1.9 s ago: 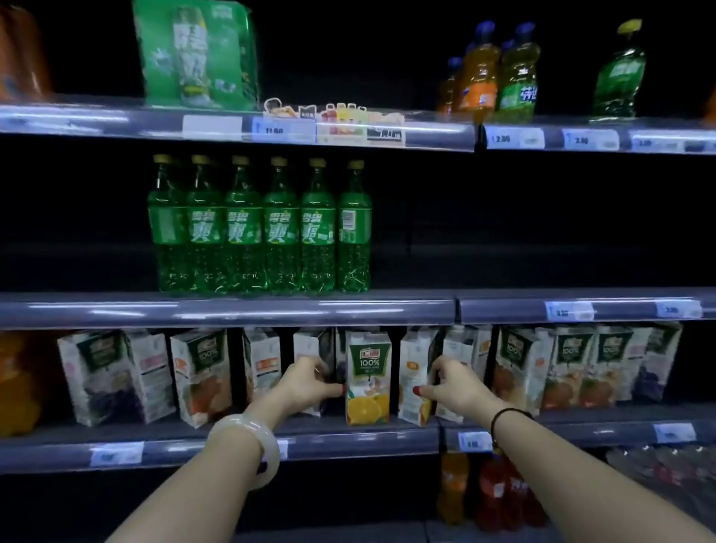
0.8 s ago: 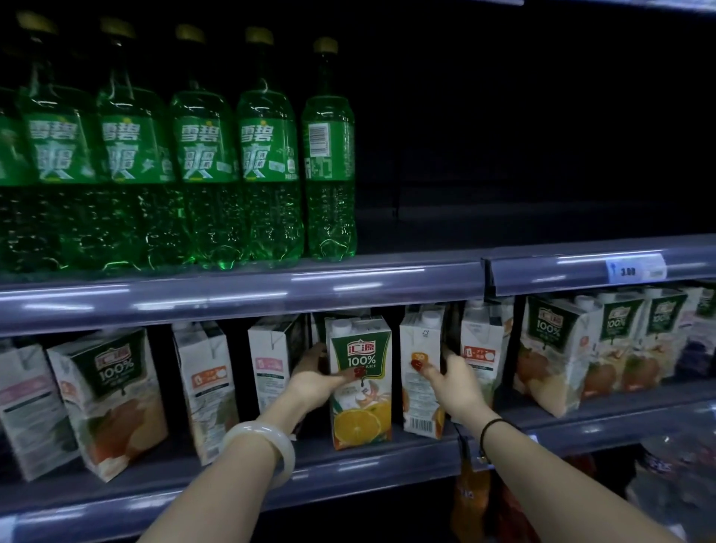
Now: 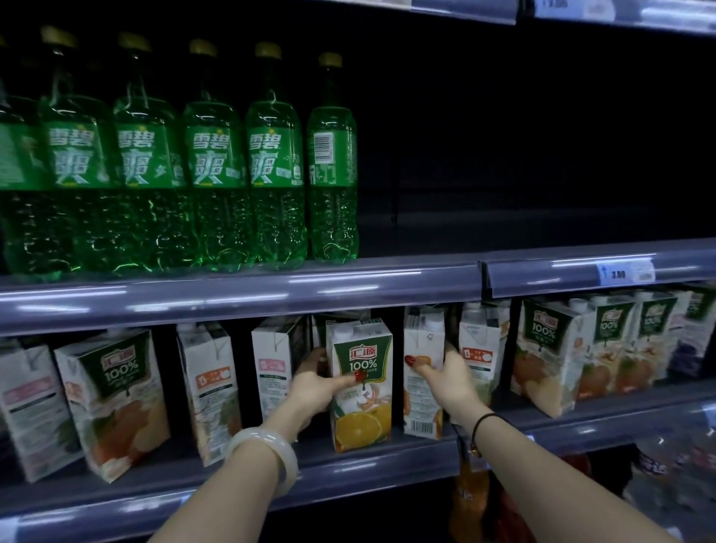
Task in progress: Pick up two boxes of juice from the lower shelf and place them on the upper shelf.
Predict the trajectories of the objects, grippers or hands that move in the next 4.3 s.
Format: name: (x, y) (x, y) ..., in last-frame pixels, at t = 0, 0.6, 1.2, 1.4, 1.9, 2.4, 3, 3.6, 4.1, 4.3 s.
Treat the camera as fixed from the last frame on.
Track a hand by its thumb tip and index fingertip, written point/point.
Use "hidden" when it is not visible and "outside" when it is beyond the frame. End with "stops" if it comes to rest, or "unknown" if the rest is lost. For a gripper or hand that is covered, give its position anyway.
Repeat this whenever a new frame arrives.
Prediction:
orange juice carton: (361, 385) (362, 386) (369, 390) (384, 384) (457, 348) (644, 237) (707, 163) (645, 138) (608, 185) (599, 188)
orange juice carton: (424, 375) (421, 374) (436, 387) (462, 405) (577, 403) outside outside (713, 149) (677, 179) (677, 180)
left hand: (356, 378)/(340, 357) (358, 381)/(341, 360) (361, 383)/(347, 353) (375, 376)/(358, 339) (444, 327)/(418, 287) (637, 216)/(599, 184) (701, 150)/(678, 126) (644, 125)/(622, 106) (615, 163)/(586, 158) (607, 164)/(574, 162)
right hand: (413, 362)/(422, 351) (417, 362)/(417, 360) (430, 367)/(428, 360) (456, 356)/(453, 359) (557, 332)/(554, 343) outside outside (715, 107)/(712, 112) (676, 147)/(689, 141) (676, 148)/(683, 144)

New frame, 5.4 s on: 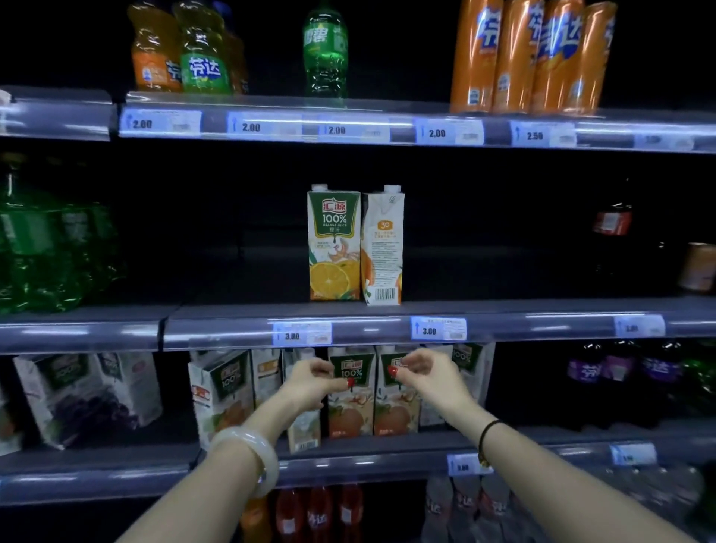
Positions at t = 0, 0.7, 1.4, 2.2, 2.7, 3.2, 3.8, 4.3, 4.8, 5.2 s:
apple juice carton: (351, 393) (351, 393) (353, 392) (352, 392) (361, 397) (355, 409) (268, 419) outside hidden hidden
apple juice carton: (397, 392) (397, 392) (399, 389) (398, 388) (412, 398) (419, 411) (385, 413) outside hidden hidden
left hand: (348, 383)/(336, 370) (358, 397)/(337, 381) (364, 398)/(344, 383) (353, 380)/(330, 366) (362, 392)/(340, 376) (353, 402)/(337, 385) (260, 404)/(231, 379) outside unknown
right hand: (391, 370)/(398, 361) (393, 391)/(419, 375) (400, 393)/(411, 389) (402, 377)/(411, 373) (417, 388)/(420, 397) (424, 400)/(429, 410) (388, 375)/(390, 388) outside unknown

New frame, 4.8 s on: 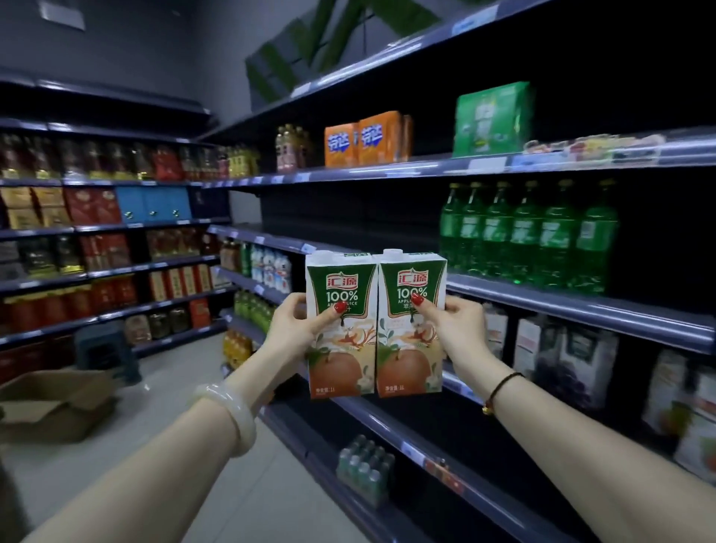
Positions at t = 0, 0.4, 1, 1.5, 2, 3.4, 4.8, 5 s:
apple juice carton: (341, 326) (274, 280) (224, 253) (200, 239) (199, 227) (234, 212) stops
apple juice carton: (409, 325) (320, 278) (257, 250) (226, 236) (220, 224) (239, 211) (244, 214) (244, 214)
left hand: (341, 305)/(325, 300) (273, 265)/(262, 264) (223, 242)/(215, 243) (198, 232)/(193, 231) (197, 221)/(194, 220) (230, 208)/(235, 207) (230, 224)/(235, 222) (231, 233)/(239, 230)
right hand: (410, 296)/(414, 306) (321, 261)/(324, 266) (256, 238)/(259, 243) (226, 227)/(228, 230) (219, 216)/(221, 220) (243, 207)/(242, 208) (242, 225)/(250, 223) (239, 236)/(251, 232)

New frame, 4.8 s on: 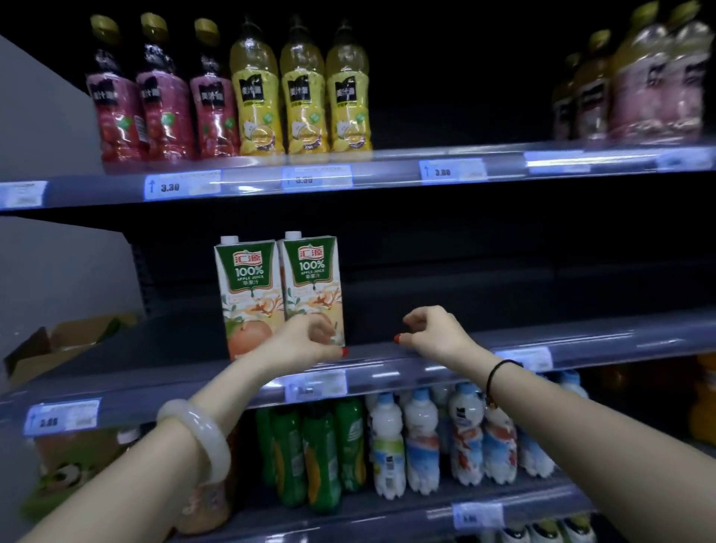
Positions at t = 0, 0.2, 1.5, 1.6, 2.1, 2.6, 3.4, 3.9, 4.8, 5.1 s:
left hand: (344, 350)/(335, 333) (437, 383)/(420, 360) outside outside outside outside outside outside outside outside
right hand: (393, 337)/(403, 319) (482, 379)/(485, 347) outside outside outside outside outside outside outside outside

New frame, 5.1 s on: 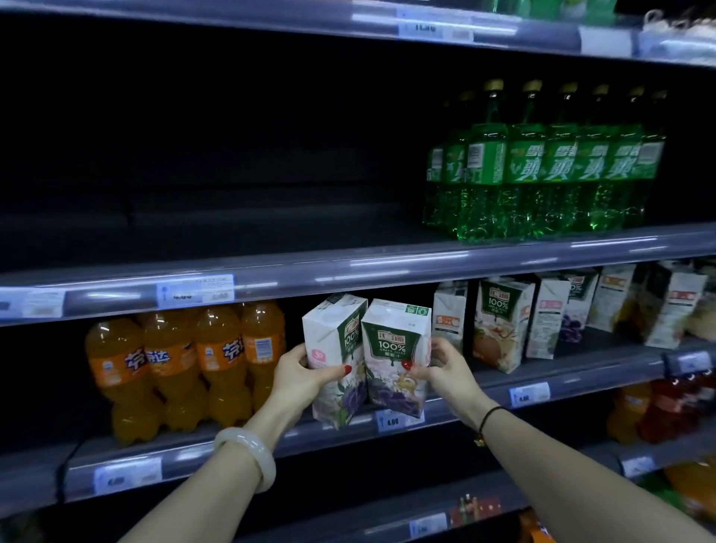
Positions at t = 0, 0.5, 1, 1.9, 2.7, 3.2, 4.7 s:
grape juice carton: (336, 360) (361, 407) (260, 301) (89, 151) (132, 188) (135, 188) (158, 173)
grape juice carton: (397, 357) (448, 385) (419, 277) (225, 168) (230, 196) (228, 194) (220, 187)
left hand: (346, 374)/(330, 350) (372, 421)/(348, 387) (278, 317)/(230, 255) (102, 163)/(90, 137) (144, 185)/(141, 170) (141, 196)/(126, 185) (474, 346)/(461, 342)
right hand: (409, 375)/(415, 349) (471, 403)/(472, 365) (459, 285)/(460, 250) (228, 166)/(243, 145) (227, 180)/(243, 174) (233, 186)/(257, 191) (556, 347)/(561, 341)

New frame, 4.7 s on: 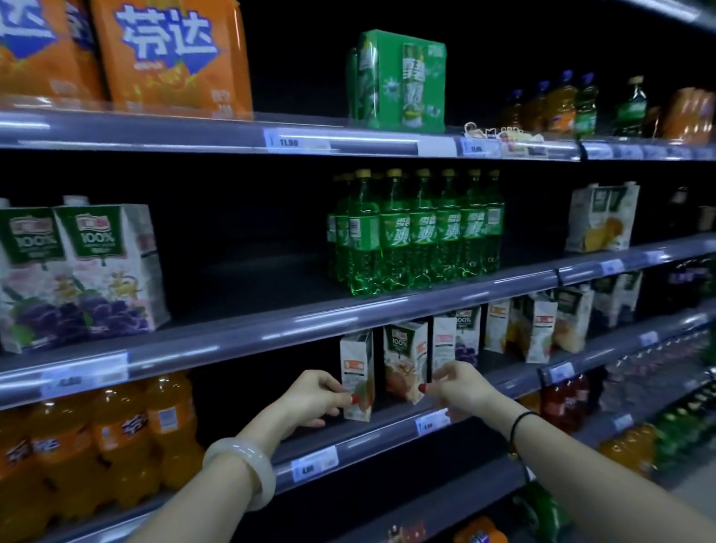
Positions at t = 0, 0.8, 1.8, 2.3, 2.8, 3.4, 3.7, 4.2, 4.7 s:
peach juice carton: (357, 375) (357, 375) (355, 376) (368, 378) (387, 378) (457, 379) (525, 370) (554, 314) (433, 345)
apple juice carton: (406, 360) (406, 360) (408, 360) (414, 362) (430, 363) (506, 363) (579, 351) (610, 296) (485, 306)
left hand: (353, 397)/(346, 393) (374, 380)/(363, 383) (369, 376)/(357, 367) (378, 385)/(365, 371) (397, 381)/(384, 368) (474, 381)/(458, 366) (549, 371)/(530, 356) (591, 313)/(573, 295) (487, 342)/(447, 311)
right hand: (423, 387)/(430, 380) (427, 365)/(431, 351) (404, 365)/(413, 353) (411, 371)/(415, 358) (424, 369)/(425, 356) (501, 372)/(496, 357) (576, 360)/(566, 345) (610, 303)/(596, 289) (500, 308)/(483, 290)

